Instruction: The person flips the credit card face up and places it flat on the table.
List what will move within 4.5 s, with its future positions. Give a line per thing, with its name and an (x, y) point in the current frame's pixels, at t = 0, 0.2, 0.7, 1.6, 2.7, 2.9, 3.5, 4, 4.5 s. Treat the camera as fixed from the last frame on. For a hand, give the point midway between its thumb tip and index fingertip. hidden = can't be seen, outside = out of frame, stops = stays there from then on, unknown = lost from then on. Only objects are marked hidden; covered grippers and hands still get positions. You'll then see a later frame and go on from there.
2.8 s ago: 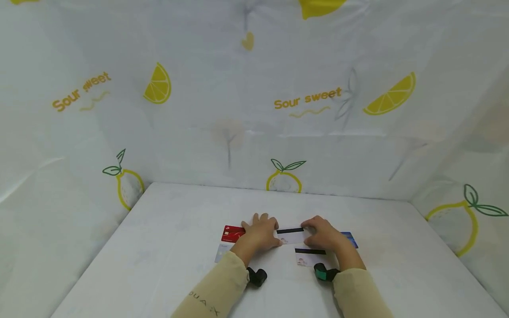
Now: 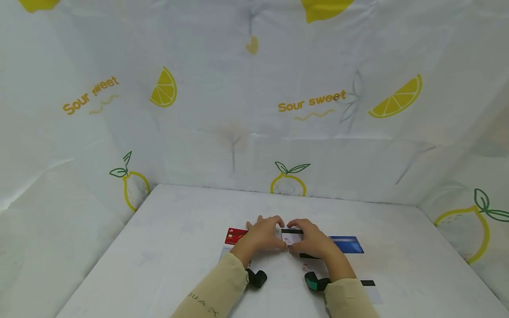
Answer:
pale pink card with black stripe: (293, 237) (294, 237) (293, 237) (296, 224) (295, 220) (291, 219) (282, 222) (282, 224) (280, 229)
left hand: (292, 240) (292, 240) (292, 240) (299, 230) (301, 233) (293, 230) (279, 228) stops
right hand: (294, 239) (294, 239) (293, 239) (301, 217) (301, 215) (301, 213) (296, 220) (298, 222) (296, 233)

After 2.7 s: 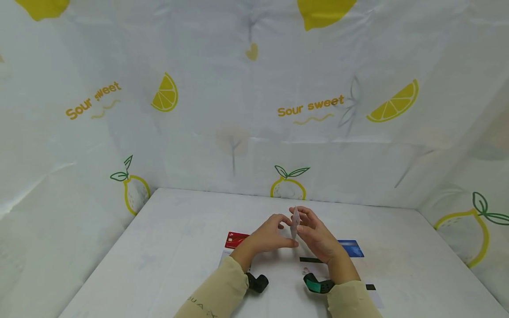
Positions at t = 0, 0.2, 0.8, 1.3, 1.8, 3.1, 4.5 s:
pale pink card with black stripe: (295, 223) (290, 222) (282, 225) (282, 228) (280, 232) (274, 243) (273, 246)
left hand: (301, 236) (293, 233) (279, 231) (278, 232) (276, 234) (266, 246) (266, 247)
right hand: (301, 218) (301, 216) (296, 224) (298, 225) (296, 236) (290, 248) unknown

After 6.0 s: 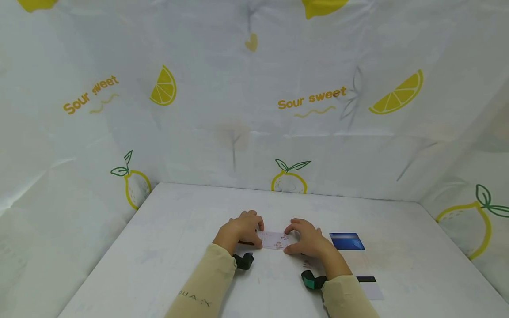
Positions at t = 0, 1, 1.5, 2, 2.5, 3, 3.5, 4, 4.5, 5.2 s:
left hand: (267, 241) (267, 241) (269, 240) (303, 254) (311, 261) stops
right hand: (291, 244) (294, 237) (316, 248) (333, 262) stops

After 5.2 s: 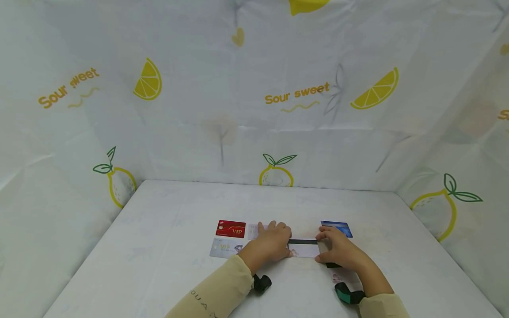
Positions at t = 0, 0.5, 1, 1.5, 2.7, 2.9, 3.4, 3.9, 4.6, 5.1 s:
pale pink card with black stripe: (304, 248) (304, 248) (303, 248) (303, 245) (307, 239) (307, 236) (309, 232) (307, 232) (289, 231) (267, 239)
left hand: (298, 249) (297, 250) (297, 249) (298, 246) (308, 241) (313, 244) (315, 247) (310, 246) (284, 239) (258, 247)
right hand: (321, 252) (321, 252) (320, 251) (307, 247) (306, 239) (311, 231) (314, 226) (315, 223) (305, 228) (284, 245)

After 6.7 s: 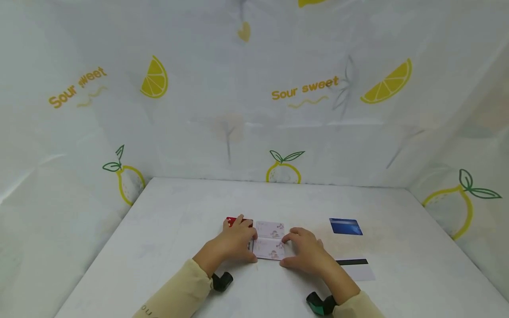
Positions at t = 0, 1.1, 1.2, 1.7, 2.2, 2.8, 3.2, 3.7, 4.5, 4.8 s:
pale pink card with black stripe: (357, 269) (357, 269) (357, 269) (357, 269) (357, 269) (347, 269) (349, 271) (342, 266) (325, 259) (327, 259)
left hand: (263, 253) (262, 252) (262, 252) (262, 252) (262, 251) (262, 251) (283, 246) (328, 264) (323, 260) (324, 260)

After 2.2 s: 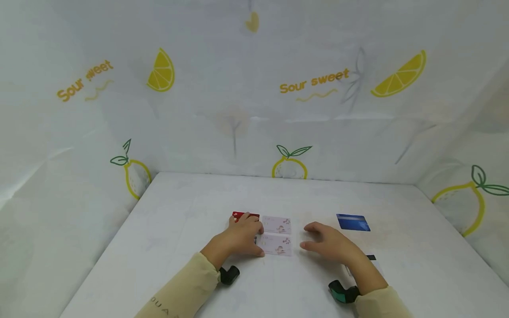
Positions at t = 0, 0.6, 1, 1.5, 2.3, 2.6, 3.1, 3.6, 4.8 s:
pale pink card with black stripe: (371, 263) (361, 265) (361, 267) (355, 261) (337, 256) (338, 257) (338, 256) stops
left hand: (269, 247) (269, 247) (290, 241) (336, 260) (330, 256) (331, 256) (330, 256) (329, 250) (339, 255)
right hand: (309, 239) (374, 263) (377, 266) (369, 264) (352, 263) (352, 265) (353, 261) (353, 257) (337, 254)

